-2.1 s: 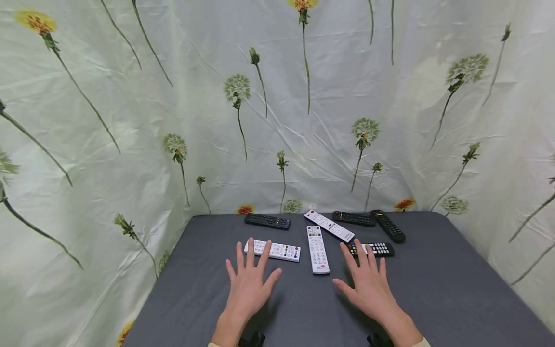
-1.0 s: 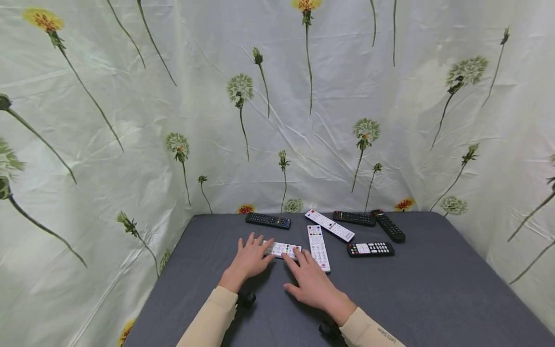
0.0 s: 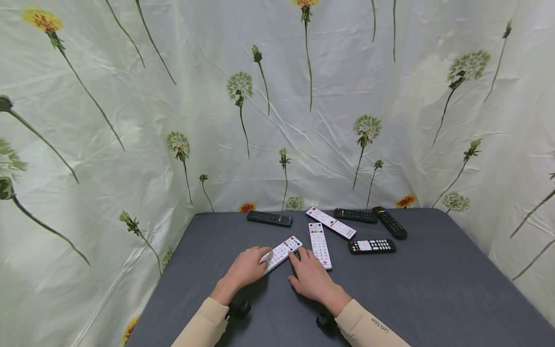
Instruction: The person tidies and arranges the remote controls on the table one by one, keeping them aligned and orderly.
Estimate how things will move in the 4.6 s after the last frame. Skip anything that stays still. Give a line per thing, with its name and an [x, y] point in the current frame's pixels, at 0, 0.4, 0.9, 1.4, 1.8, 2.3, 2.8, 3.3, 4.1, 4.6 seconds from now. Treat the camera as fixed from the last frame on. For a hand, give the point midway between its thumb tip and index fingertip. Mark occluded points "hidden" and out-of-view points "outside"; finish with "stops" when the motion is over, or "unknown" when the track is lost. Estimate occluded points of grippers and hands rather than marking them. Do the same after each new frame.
large white remote control: [279, 254] [278, 262] [262, 267] [238, 281] [224, 289] [215, 294] stops
left hand: [267, 257] [267, 258] [252, 258] [228, 267] [215, 274] [208, 277] [208, 278] [209, 267] [241, 225] [262, 225]
right hand: [287, 266] [283, 265] [266, 274] [240, 289] [227, 300] [222, 309] [221, 310] [224, 303] [271, 235] [281, 231]

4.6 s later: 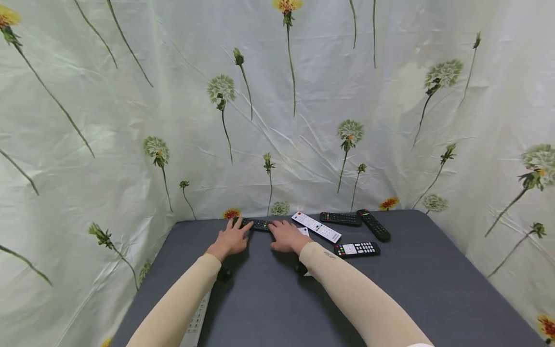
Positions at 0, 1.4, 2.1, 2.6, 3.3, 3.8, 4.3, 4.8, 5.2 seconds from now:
long black remote control: [257, 226] [253, 234] [256, 239] [253, 241] [238, 260] [229, 286] [230, 303] [227, 304] [225, 305]
left hand: [247, 232] [241, 232] [247, 240] [242, 239] [226, 255] [218, 273] [216, 281] [212, 281] [212, 281]
right hand: [266, 237] [256, 234] [259, 235] [257, 236] [245, 253] [238, 275] [237, 292] [233, 294] [232, 294]

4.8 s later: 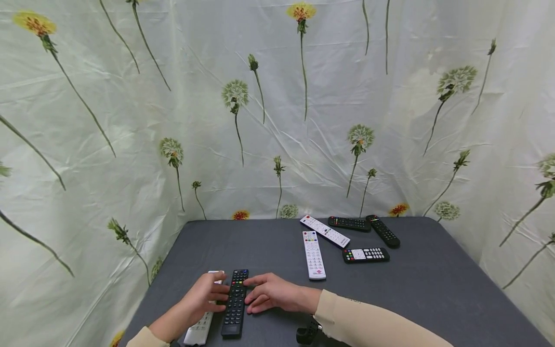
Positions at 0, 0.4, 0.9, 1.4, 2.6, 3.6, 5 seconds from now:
left hand: [221, 279] [221, 279] [222, 280] [219, 278] [289, 246] [301, 255] [298, 260]
right hand: [242, 293] [240, 293] [242, 293] [247, 288] [303, 244] [316, 252] [307, 254]

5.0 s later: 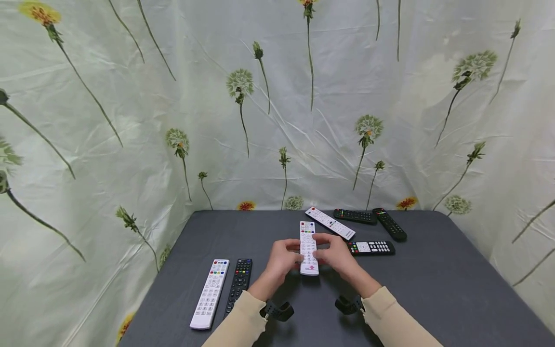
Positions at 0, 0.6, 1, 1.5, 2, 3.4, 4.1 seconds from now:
white remote control with red logo: [309, 248] [293, 256] [277, 272] [268, 287] [264, 288] [260, 290] [256, 300]
left hand: [301, 252] [285, 261] [269, 278] [261, 285] [258, 285] [257, 283] [259, 279]
right hand: [311, 247] [296, 253] [282, 268] [276, 280] [273, 284] [270, 287] [278, 273]

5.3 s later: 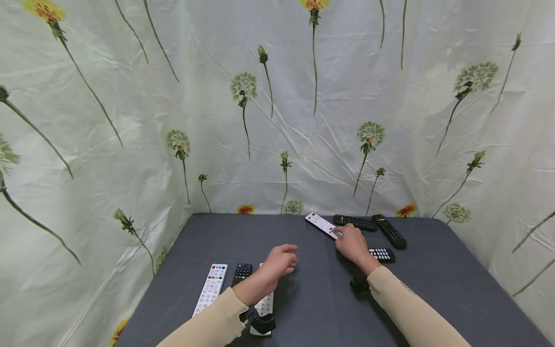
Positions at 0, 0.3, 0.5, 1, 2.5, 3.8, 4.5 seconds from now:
slim white remote control with black lettering: [327, 227] [324, 232] [320, 236] [313, 246] [307, 263] [296, 296] [295, 300]
left hand: [295, 255] [301, 250] [303, 249] [306, 249] [298, 263] [289, 290] [287, 293]
right hand: [334, 237] [328, 240] [324, 245] [314, 252] [305, 269] [295, 306] [294, 308]

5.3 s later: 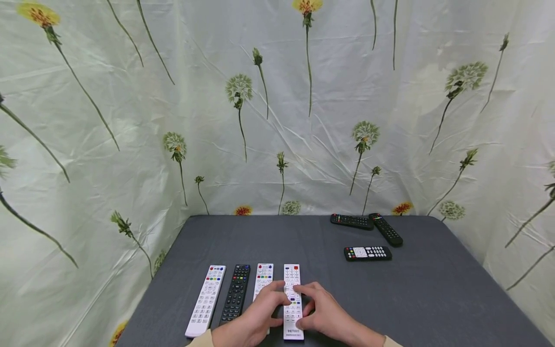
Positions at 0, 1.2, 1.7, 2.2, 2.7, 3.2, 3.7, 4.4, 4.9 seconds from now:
slim white remote control with black lettering: [293, 301] [293, 279] stops
black remote control with white buttons: [368, 254] [368, 254] [364, 253] [364, 253] [360, 264] [358, 266] [348, 269] [330, 291] [326, 297]
left hand: [285, 295] [330, 260] [346, 262] [347, 265] [352, 260] [351, 260] [337, 264] [318, 283] [315, 286]
right hand: [293, 310] [334, 265] [362, 253] [364, 258] [357, 265] [355, 267] [345, 270] [327, 291] [323, 298]

